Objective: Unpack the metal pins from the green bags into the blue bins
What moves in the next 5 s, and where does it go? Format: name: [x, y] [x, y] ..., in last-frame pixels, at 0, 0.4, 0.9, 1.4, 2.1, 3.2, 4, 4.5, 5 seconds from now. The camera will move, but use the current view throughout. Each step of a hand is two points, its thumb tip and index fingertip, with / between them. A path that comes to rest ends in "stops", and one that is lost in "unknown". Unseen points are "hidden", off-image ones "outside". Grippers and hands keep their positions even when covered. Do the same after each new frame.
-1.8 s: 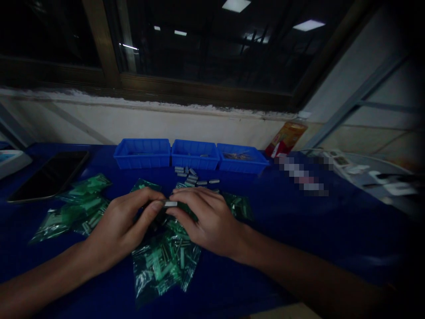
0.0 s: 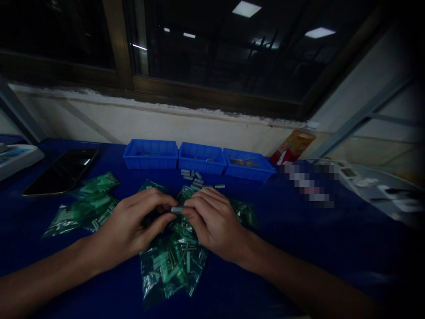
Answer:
small metal pin: [177, 210] [174, 211] [173, 209] [171, 208] [210, 160] stops
small metal pin: hidden hidden hidden hidden hidden [172, 213] [172, 217] [197, 178] [212, 157]
left hand: [172, 214]/[176, 209] [170, 208]/[168, 214] [168, 214]/[172, 209] [170, 202]/[170, 208] [158, 228]/[162, 221] [164, 216]/[171, 210] [164, 220]/[170, 216] [158, 209]/[166, 203] [153, 218]/[163, 213]
right hand: [185, 208]/[186, 215] [181, 215]/[179, 212] [181, 213]/[180, 210] [171, 224]/[172, 204] [215, 167]/[215, 161] [178, 216]/[178, 220] [175, 222]/[179, 221] [203, 182]/[200, 181] [218, 159]/[220, 161]

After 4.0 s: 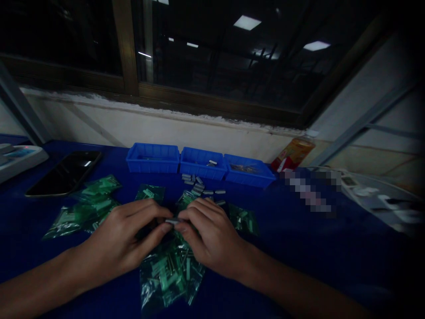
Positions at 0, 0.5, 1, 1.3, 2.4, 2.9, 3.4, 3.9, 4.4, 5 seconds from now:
small metal pin: [173, 222] [198, 183] [213, 162] [212, 163] hidden hidden hidden hidden hidden hidden
small metal pin: hidden hidden hidden [161, 209] [170, 217] [172, 211] [173, 219] [182, 203] [217, 166] hidden
left hand: [165, 224]/[171, 221] [159, 213]/[167, 208] [154, 222]/[163, 218] [158, 211]/[168, 209] [170, 224]/[172, 213] [168, 224]/[170, 209] [167, 217]/[164, 223] [178, 202]/[170, 213] [173, 221]/[171, 215] [172, 202]/[172, 201]
right hand: [177, 227]/[179, 226] [204, 188]/[201, 186] [219, 165]/[220, 166] [212, 171]/[212, 168] [177, 218]/[180, 216] [177, 218]/[180, 215] [172, 227]/[174, 216] [179, 217]/[180, 195] [220, 168]/[220, 169] [204, 179]/[206, 174]

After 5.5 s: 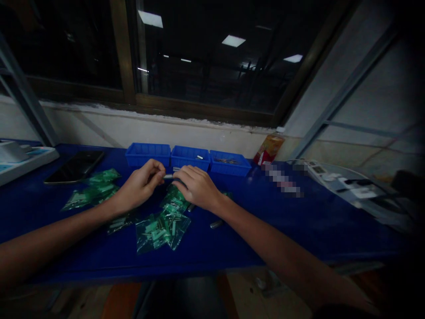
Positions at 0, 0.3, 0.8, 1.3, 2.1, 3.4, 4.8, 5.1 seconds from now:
small metal pin: [168, 176] [168, 180] [171, 181] [171, 180] [170, 182] [199, 158] hidden hidden
small green plastic bag: [177, 190] [177, 190] [177, 190] [177, 190] [177, 190] [177, 190] [172, 170] [171, 175]
left hand: [162, 174]/[162, 174] [164, 177]/[164, 179] [167, 183]/[168, 179] [167, 182]/[168, 181] [168, 185]/[168, 178] [170, 197]/[171, 183] [162, 178]/[160, 178] [164, 179]/[167, 182]
right hand: [174, 183]/[173, 178] [173, 185]/[171, 179] [172, 185]/[173, 181] [172, 184]/[173, 181] [172, 184]/[175, 185] [201, 160]/[203, 157] [172, 176]/[171, 179] [175, 177]/[167, 173]

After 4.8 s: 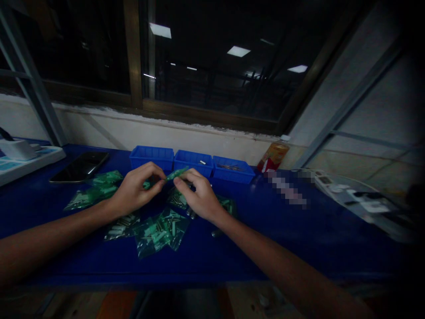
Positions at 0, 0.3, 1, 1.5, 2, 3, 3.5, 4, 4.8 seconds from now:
small green plastic bag: [175, 175] [174, 179] [180, 180] [173, 178] [164, 170] [149, 156] stops
small metal pin: hidden hidden hidden hidden hidden hidden [203, 183] [174, 188] [173, 186]
left hand: [165, 182]/[163, 181] [167, 183]/[170, 186] [167, 193]/[170, 195] [168, 175]/[166, 183] unknown
right hand: [175, 180]/[174, 184] [178, 181]/[171, 177] [177, 176]/[173, 182] [183, 185]/[167, 177] [177, 189]/[172, 169] [180, 189]/[176, 174] [207, 184]/[207, 184] [178, 191]/[176, 190] [179, 188]/[178, 191]

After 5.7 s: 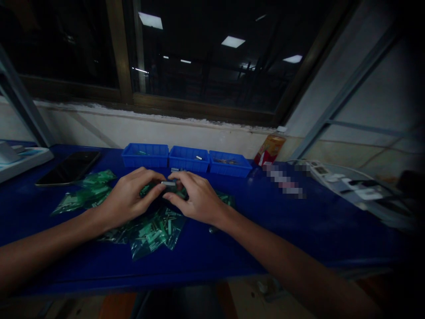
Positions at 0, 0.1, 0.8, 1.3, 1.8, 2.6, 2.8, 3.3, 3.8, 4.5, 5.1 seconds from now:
small metal pin: [169, 183] [168, 185] [175, 172] hidden hidden hidden hidden hidden hidden hidden hidden
small metal pin: hidden hidden hidden hidden hidden [174, 167] [172, 171] [171, 171] [172, 170] [172, 167] [204, 156]
left hand: [163, 187]/[165, 184] [164, 187]/[166, 185] [170, 200]/[174, 194] [167, 203]/[174, 194] [172, 184]/[174, 180] [171, 166]/[171, 171] [171, 175]/[174, 170] [168, 171]/[166, 177] [169, 171]/[172, 169] [167, 169]/[169, 168] [171, 182]/[174, 180]
right hand: [168, 192]/[169, 185] [170, 190]/[169, 184] [180, 173]/[175, 165] [182, 182]/[173, 182] [183, 183]/[175, 181] [177, 171]/[175, 168] [175, 173]/[175, 174] [172, 178]/[171, 172] [174, 172]/[174, 170] [173, 172]/[172, 168] [203, 158]/[203, 157]

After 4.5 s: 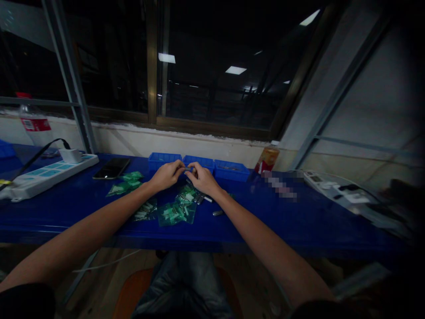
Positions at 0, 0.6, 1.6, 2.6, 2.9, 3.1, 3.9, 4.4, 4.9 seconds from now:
small metal pin: [187, 168] [210, 163] hidden hidden hidden hidden hidden hidden hidden
left hand: [184, 169]/[185, 169] [184, 182]/[187, 181] [180, 175]/[180, 177] [185, 174]/[186, 171] [185, 169]/[183, 175] [186, 171]/[186, 174] [188, 174]/[190, 170] [188, 168]/[186, 171] [188, 171]/[190, 167]
right hand: [187, 172]/[187, 169] [210, 164]/[210, 164] [192, 175]/[192, 168] [190, 171]/[189, 175] [188, 174]/[187, 170] [192, 168]/[192, 170] [192, 167]/[193, 174] [191, 169]/[189, 166] [191, 168]/[193, 176]

